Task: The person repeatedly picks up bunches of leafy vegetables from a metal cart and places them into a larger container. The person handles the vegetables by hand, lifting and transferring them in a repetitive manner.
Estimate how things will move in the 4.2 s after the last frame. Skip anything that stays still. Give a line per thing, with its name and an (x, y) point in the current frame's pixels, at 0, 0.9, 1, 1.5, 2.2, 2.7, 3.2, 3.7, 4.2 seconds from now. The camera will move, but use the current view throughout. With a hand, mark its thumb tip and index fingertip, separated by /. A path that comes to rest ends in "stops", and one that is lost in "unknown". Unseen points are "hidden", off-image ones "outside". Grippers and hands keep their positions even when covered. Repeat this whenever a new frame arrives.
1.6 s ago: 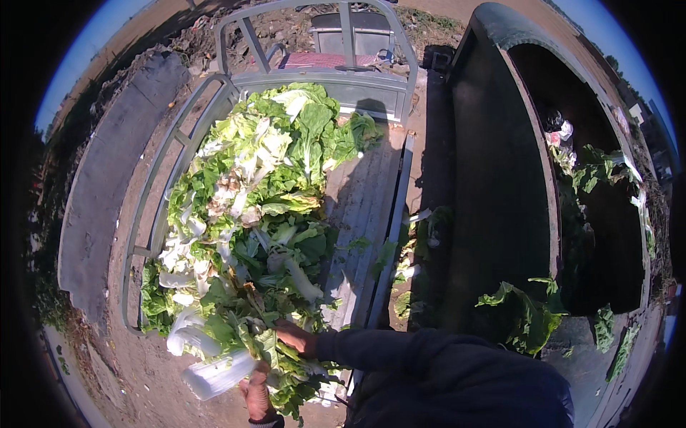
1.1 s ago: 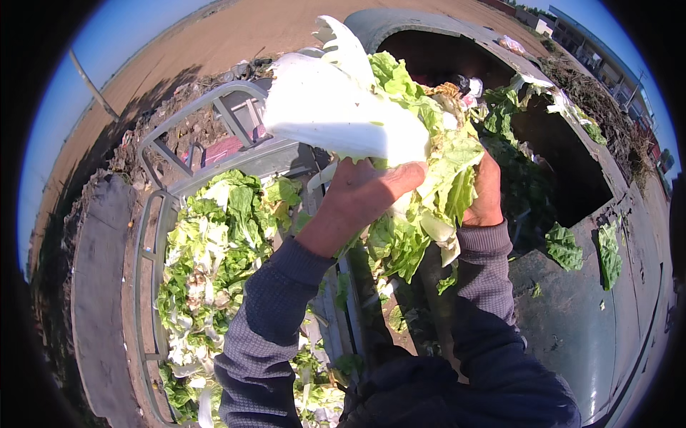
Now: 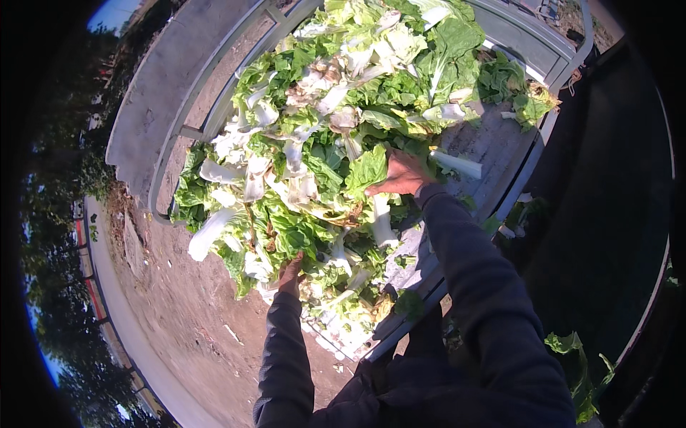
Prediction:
small bunch of green and white cabbage leaves: (359, 251) (363, 264) (371, 269) (384, 271) (371, 284) (367, 291) (385, 268) hidden hidden
left hand: (298, 254)/(293, 254) (300, 275)/(296, 271) (302, 300)/(299, 293) (351, 310)/(345, 301) (377, 296)/(370, 282) (356, 291)/(351, 285) (371, 279)/(377, 268) (552, 373)/(565, 331) (320, 330)/(306, 320)
right hand: (368, 194)/(385, 148) (418, 225)/(420, 206) (437, 200)/(444, 182) (426, 227)/(431, 206) (369, 278)/(391, 243) (352, 272)/(365, 260) (371, 301)/(387, 264) unknown

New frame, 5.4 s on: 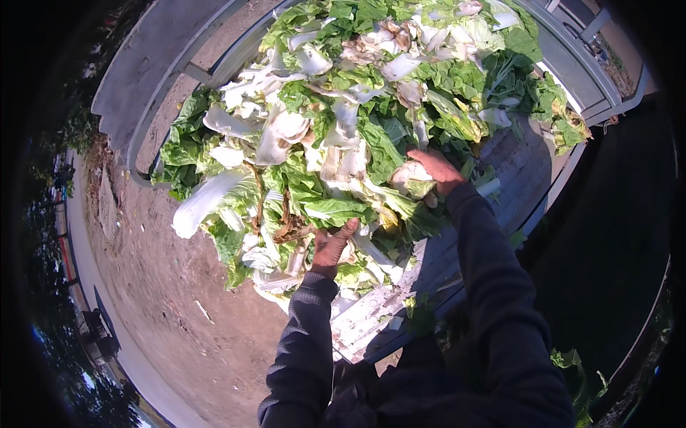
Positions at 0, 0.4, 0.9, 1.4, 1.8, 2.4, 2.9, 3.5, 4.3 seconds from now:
bunch of long cabbage leaves and stalks: (370, 201) (355, 200) (359, 229) (360, 237) (355, 237) (344, 235) (319, 294) (310, 351) hidden
left hand: (354, 221)/(329, 219) (358, 221)/(355, 212) (336, 235)/(322, 231) (346, 233)/(329, 238) (336, 246)/(324, 241) (333, 250)/(329, 241) (316, 345)/(297, 336) (290, 386)/(268, 377) (594, 358)/(610, 321)
right hand: (412, 154)/(404, 157) (396, 158)/(393, 159) (410, 224)/(405, 220) (436, 226)/(457, 211) (397, 244)/(404, 236) (344, 234)/(351, 224) (324, 338)/(326, 313) (304, 392)/(324, 352) (594, 370)/(605, 360)

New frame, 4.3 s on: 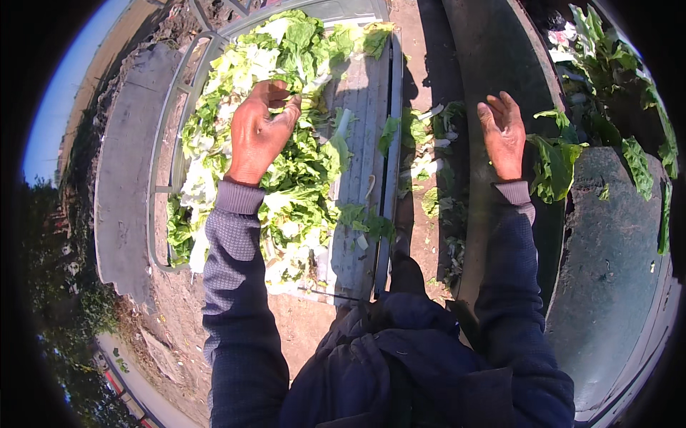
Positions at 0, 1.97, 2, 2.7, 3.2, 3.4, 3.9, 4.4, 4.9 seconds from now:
bunch of cabbage leaves with large pale leaf: hidden (245, 260) (246, 260) (243, 264) (229, 270) (234, 268) (236, 262) (248, 271) (260, 277)
left hand: (299, 101)/(282, 90) (234, 260)/(242, 262) (236, 259)/(242, 262) (248, 265)/(254, 255) (252, 266)/(251, 261) (250, 265)/(249, 260) (239, 270)/(251, 263) (262, 266)/(270, 258) (272, 267)/(272, 258)
right hand: (482, 107)/(500, 96) (249, 252)/(254, 239) (247, 251)/(252, 238) (266, 235)/(275, 231) (232, 284)/(213, 267) (235, 271)/(209, 261) (231, 267)/(206, 253) (244, 269)/(228, 265) (259, 274)/(239, 268)

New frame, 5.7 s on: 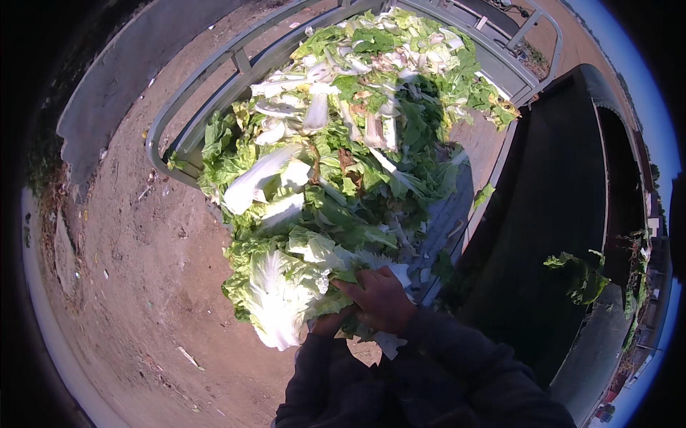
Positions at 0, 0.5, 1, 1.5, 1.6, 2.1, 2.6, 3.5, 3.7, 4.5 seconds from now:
bunch of cabbage leaves with large pale leaf: (300, 284) (622, 193) (637, 238) hidden hidden hidden hidden hidden hidden hidden
bunch of pale green cabbage leaves: hidden hidden hidden (326, 267) (327, 268) (338, 260) (363, 265) (647, 220) (643, 224) hidden
left hand: (354, 305)/(342, 282) (634, 254)/(627, 245) (465, 219)/(460, 205) (259, 264)/(239, 261) (267, 256)/(249, 251) (306, 242)/(309, 249) (362, 273)/(361, 259) (655, 158)/(651, 145) (515, 108)/(505, 95) (337, 286)/(325, 282)
right hand: (362, 306)/(338, 281) (639, 272)/(662, 256) (580, 254)/(589, 244) (394, 271)/(383, 272) (395, 264)/(384, 262) (371, 231)/(368, 227) (373, 263)/(371, 253) unknown

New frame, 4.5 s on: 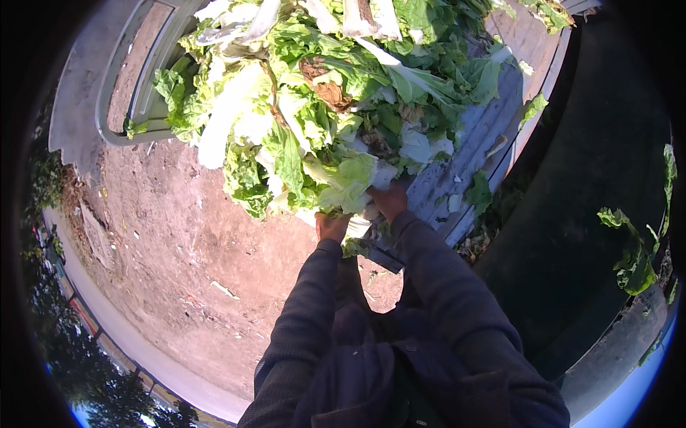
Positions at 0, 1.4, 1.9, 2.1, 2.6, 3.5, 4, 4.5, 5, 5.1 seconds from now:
large bunch of green cabbage leaves: (327, 118) (330, 119) (329, 115) (326, 121) (324, 131) (333, 143) (340, 147) (393, 164) (672, 222) hidden
left hand: (350, 211)/(337, 205) (270, 112)/(221, 76) (258, 115)/(227, 82) (261, 114)/(225, 90) (271, 129)/(241, 120) (263, 136)/(271, 132) (300, 154)/(299, 147) (372, 207)/(351, 181) unknown
right hand: (367, 189)/(376, 184) (436, 105)/(432, 102) (403, 106)/(402, 90) (399, 103)/(397, 88) (376, 126)/(379, 112) (386, 124)/(378, 111) (373, 163)/(363, 147) (431, 208)/(418, 185) unknown

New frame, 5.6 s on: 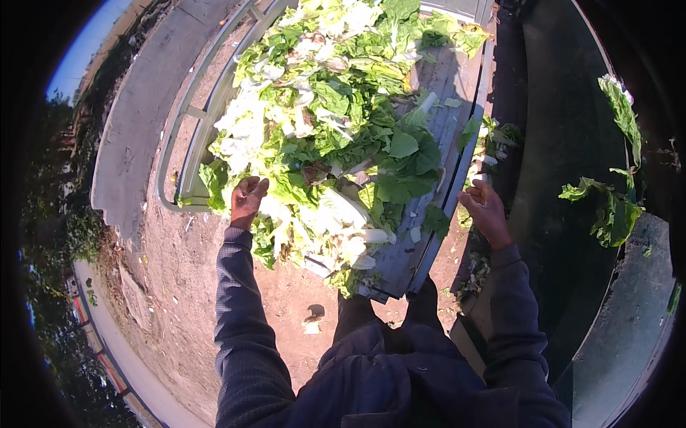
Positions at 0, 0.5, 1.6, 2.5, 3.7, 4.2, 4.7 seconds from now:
bunch of white and green cabbage scraps: (332, 219) (309, 229) (352, 223) hidden hidden hidden hidden
handful of dark green cabbage leaves: (407, 166) (407, 166) (407, 166) (407, 166) (379, 225) (408, 183) hidden
left hand: (267, 181)/(260, 179) (270, 227)/(251, 232) (355, 223)/(352, 216) unknown
right hand: (460, 192)/(472, 181) (335, 216)/(347, 186) (346, 215)/(350, 209) unknown

